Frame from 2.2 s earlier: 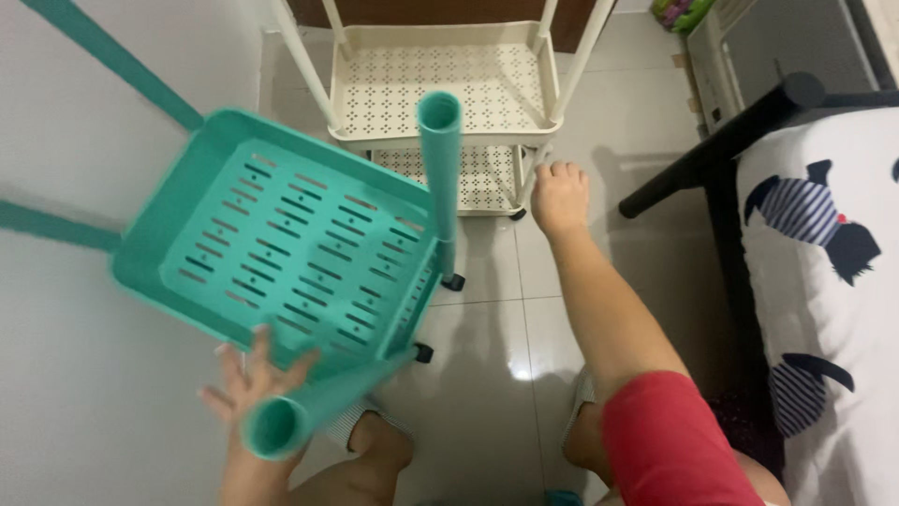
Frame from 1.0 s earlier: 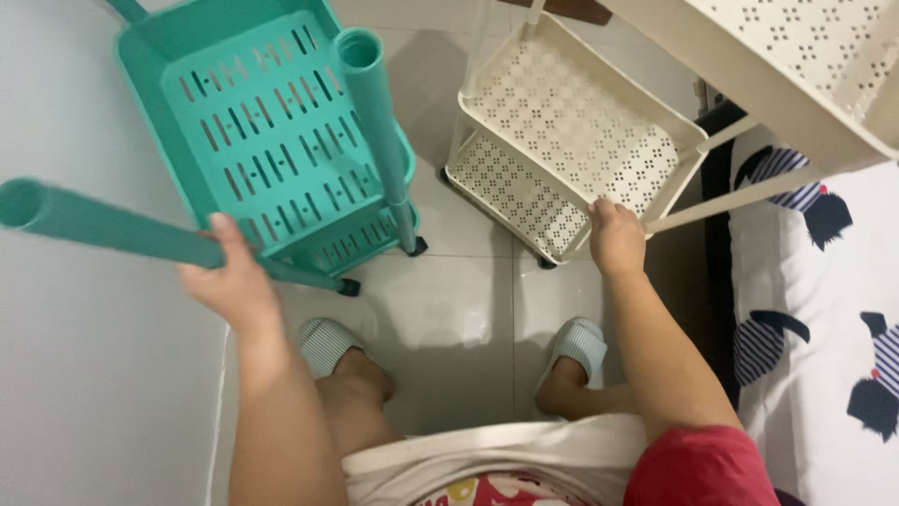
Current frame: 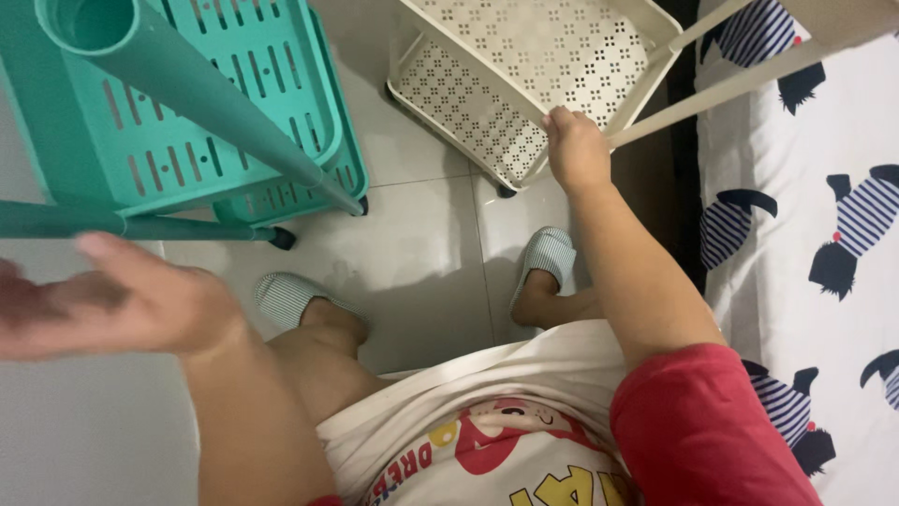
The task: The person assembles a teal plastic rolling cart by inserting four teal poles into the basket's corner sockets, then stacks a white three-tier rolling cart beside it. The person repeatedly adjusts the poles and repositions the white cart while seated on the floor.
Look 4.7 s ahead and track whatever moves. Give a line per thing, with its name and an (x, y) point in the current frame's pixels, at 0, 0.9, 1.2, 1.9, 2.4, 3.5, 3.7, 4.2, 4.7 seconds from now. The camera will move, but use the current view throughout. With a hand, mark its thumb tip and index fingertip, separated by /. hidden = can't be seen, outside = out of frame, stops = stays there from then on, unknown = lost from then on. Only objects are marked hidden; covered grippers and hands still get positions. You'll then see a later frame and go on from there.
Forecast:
teal plastic rolling cart: (197, 77) (197, 77) (210, 81) (295, 108) (361, 93) (355, 171) (287, 122) (187, 133) (165, 75)
white three-tier rolling cart: (548, 42) (509, 53) (526, 39) (564, 43) (564, 43) (564, 43) outside outside outside
right hand: (547, 117)/(554, 122) (518, 126)/(523, 125) (517, 89)/(524, 91) (554, 104)/(553, 54) (550, 224)/(502, 143) (683, 80)/(700, 55) (582, 37)/(604, 27) outside outside

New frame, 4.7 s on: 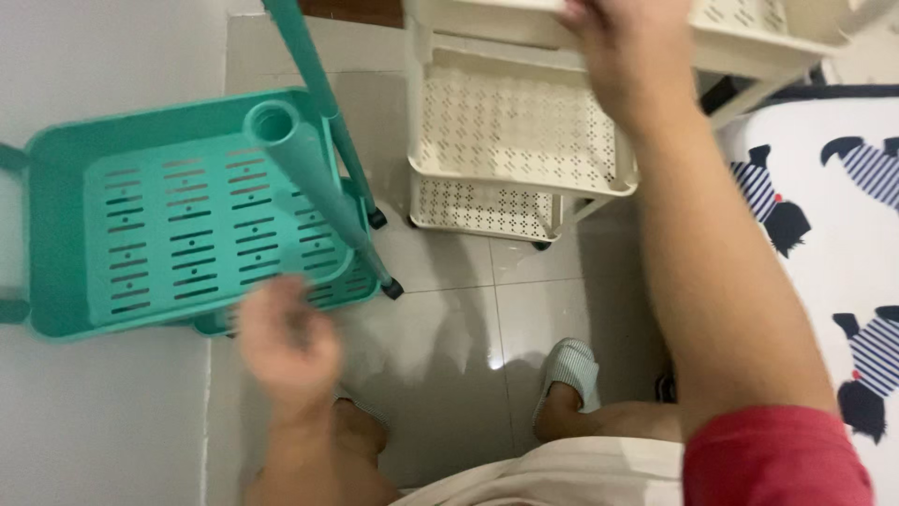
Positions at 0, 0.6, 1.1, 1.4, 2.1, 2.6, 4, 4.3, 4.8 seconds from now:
white three-tier rolling cart: (520, 124) (517, 228) (483, 259) (488, 258) (522, 207) (513, 221) (517, 217) (505, 226) (525, 244)
left hand: (315, 315)/(290, 280) (546, 286)/(525, 271) (556, 278)/(542, 274) (520, 299)/(518, 277) (406, 210)/(397, 199) (556, 286)/(557, 271) (493, 277)/(485, 239) (481, 279)/(475, 238) (422, 232)/(382, 207)
right hand: (570, 19)/(581, 1) (707, 216)/(682, 115) (608, 199)/(618, 147) (550, 263)/(579, 177) (670, 272)/(686, 225) (665, 221)/(645, 240) (670, 225)/(657, 242) (654, 232)/(642, 248) (671, 228)/(658, 243)

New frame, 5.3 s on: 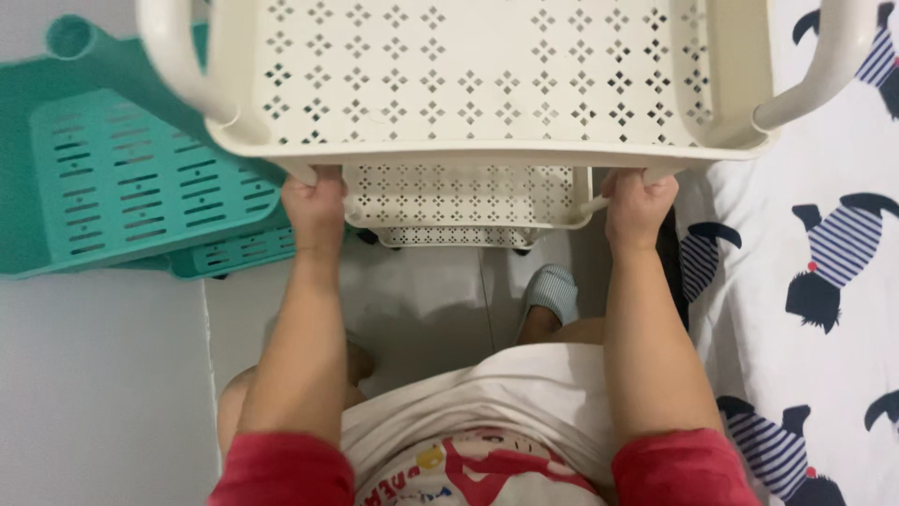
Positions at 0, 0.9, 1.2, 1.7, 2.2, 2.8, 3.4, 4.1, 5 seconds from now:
white three-tier rolling cart: (464, 180) (464, 148) (477, 148) (440, 128) (453, 169) (467, 166) (450, 185) (439, 178) (439, 178)
left hand: (331, 149)/(335, 158) (472, 203)/(388, 146) (502, 201)/(491, 180) (334, 154)/(285, 131) (463, 291)/(465, 264) (361, 240)/(357, 211) (257, 160)/(272, 169) (330, 252)/(302, 215) (333, 260)/(314, 222)
right hand: (632, 154)/(619, 165) (602, 169)/(596, 156) (535, 249)/(528, 219) (486, 228)/(487, 191) (665, 128)/(690, 95) (639, 132)/(712, 79) (629, 129)/(613, 149) (581, 233)/(583, 187) (582, 188)/(585, 176)

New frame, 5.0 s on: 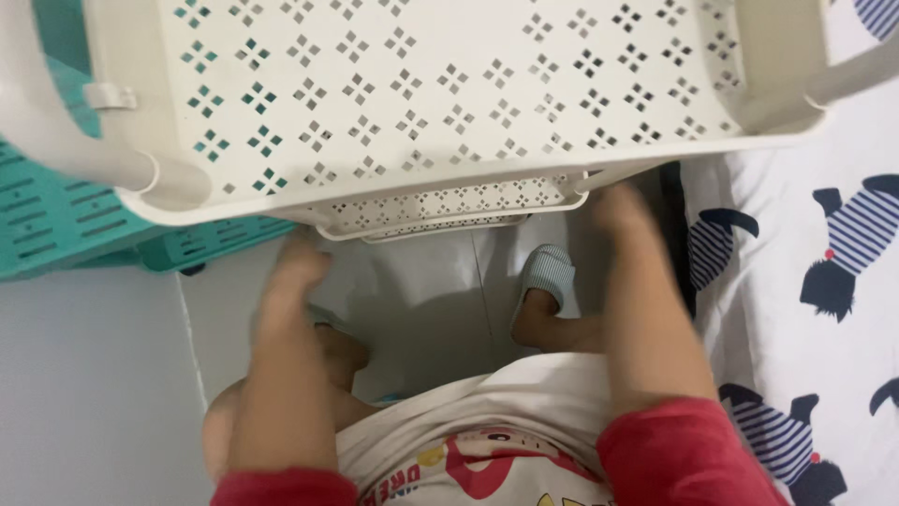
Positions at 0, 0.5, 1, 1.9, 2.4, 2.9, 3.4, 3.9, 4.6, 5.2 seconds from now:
white three-tier rolling cart: (442, 169) (468, 180) (490, 157) (526, 134) (517, 182) (501, 178) (544, 143) (538, 188) (524, 184) (500, 118)
left hand: (332, 250)/(312, 210) (275, 171)/(273, 162) (312, 134)/(280, 108) (482, 156)/(434, 108) (424, 192)/(424, 197) (419, 151)/(424, 164) (429, 206)/(377, 170) (376, 227)/(381, 223) (348, 152)/(355, 163) (346, 110)/(314, 77)
right hand: (590, 173)/(593, 161) (708, 158)/(674, 133) (714, 169)/(675, 140) (656, 149)/(668, 114) (565, 195)/(559, 173) (596, 144)/(579, 168) (493, 237)/(489, 197) (707, 125)/(773, 81) (733, 117)/(716, 115) (740, 49)/(708, 64)

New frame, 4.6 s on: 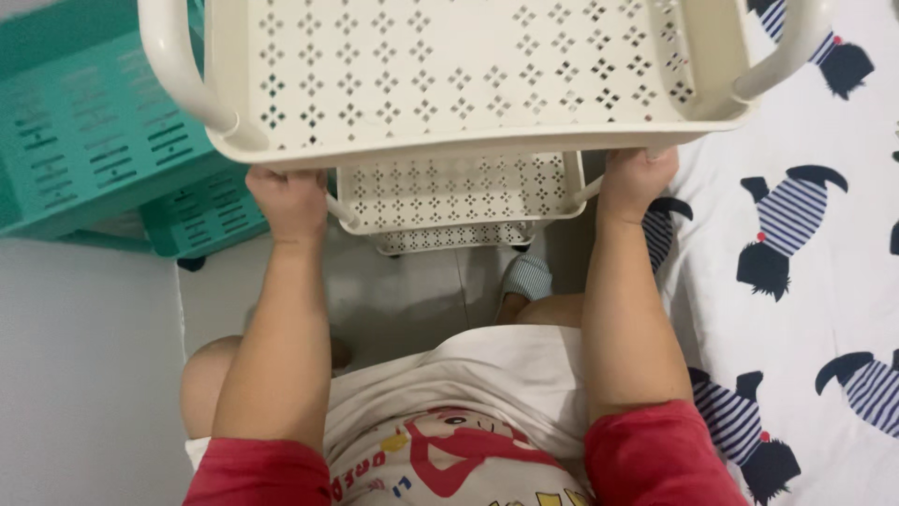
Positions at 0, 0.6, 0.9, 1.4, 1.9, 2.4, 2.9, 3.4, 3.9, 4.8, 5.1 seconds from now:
teal plastic rolling cart: (91, 126) (91, 126) (91, 126) (58, 136) (117, 167) (231, 158) (394, 142) (386, 140) (406, 155) (409, 157) (409, 178)
white three-tier rolling cart: (461, 169) (443, 114) (430, 77) (402, 69) (417, 26) outside outside stops
left hand: (302, 140)/(310, 153) (302, 104)/(272, 73) (263, 205)/(230, 183) (231, 194)/(187, 159) (260, 255)/(250, 247) (358, 264)/(351, 251) (485, 254)/(477, 205) (407, 233)/(390, 231) (402, 248)/(385, 242) (405, 246)/(387, 242) (377, 269)/(367, 258)
right hand: (649, 118)/(637, 118) (652, 61)/(629, 74) (630, 7)/(615, 14) (517, 159)/(518, 132) (483, 100)/(490, 93) (482, 67)/(497, 34) (637, 183)/(611, 121) (546, 135)/(547, 156) (535, 197)/(543, 180) (533, 160)/(543, 181) (566, 220)/(550, 195)

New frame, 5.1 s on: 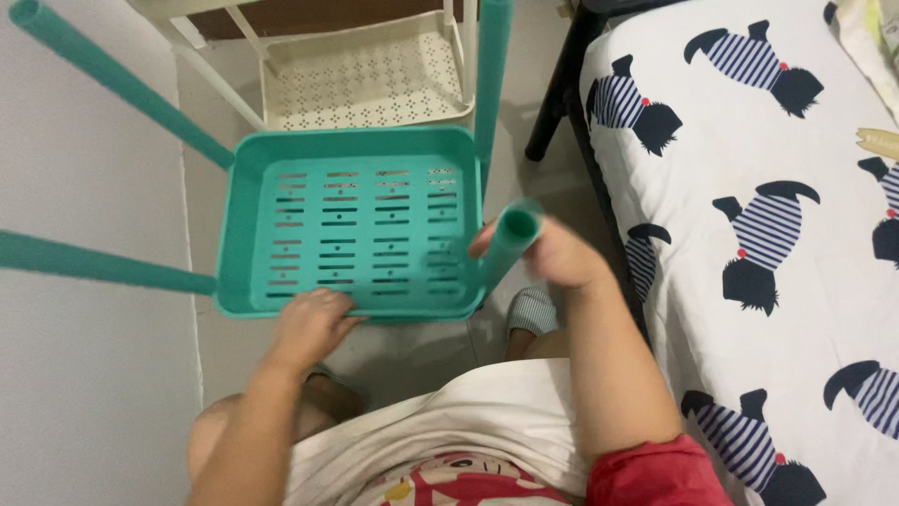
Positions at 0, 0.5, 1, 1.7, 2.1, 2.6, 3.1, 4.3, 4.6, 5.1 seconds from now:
teal plastic rolling cart: (358, 229) (324, 228) (316, 252) (369, 213) (376, 195) (372, 186) (335, 186) (386, 171) (392, 190) (351, 202)
left hand: (359, 318)/(349, 309) (349, 378)/(310, 288) (396, 389)/(386, 362) (368, 327)/(360, 331) (379, 298)/(371, 310) (375, 290)/(367, 303) (392, 275)/(386, 282) (338, 295)/(291, 260) (279, 263)/(256, 243) (359, 296)/(346, 308)
right hand: (510, 246)/(493, 225) (449, 205)/(444, 181) (444, 246)/(449, 225) (463, 297)/(461, 278) (475, 218)/(485, 231) (464, 217)/(476, 232) (468, 174)/(506, 133) (382, 299)/(381, 274) (436, 306)/(447, 298) (458, 230)/(471, 238)

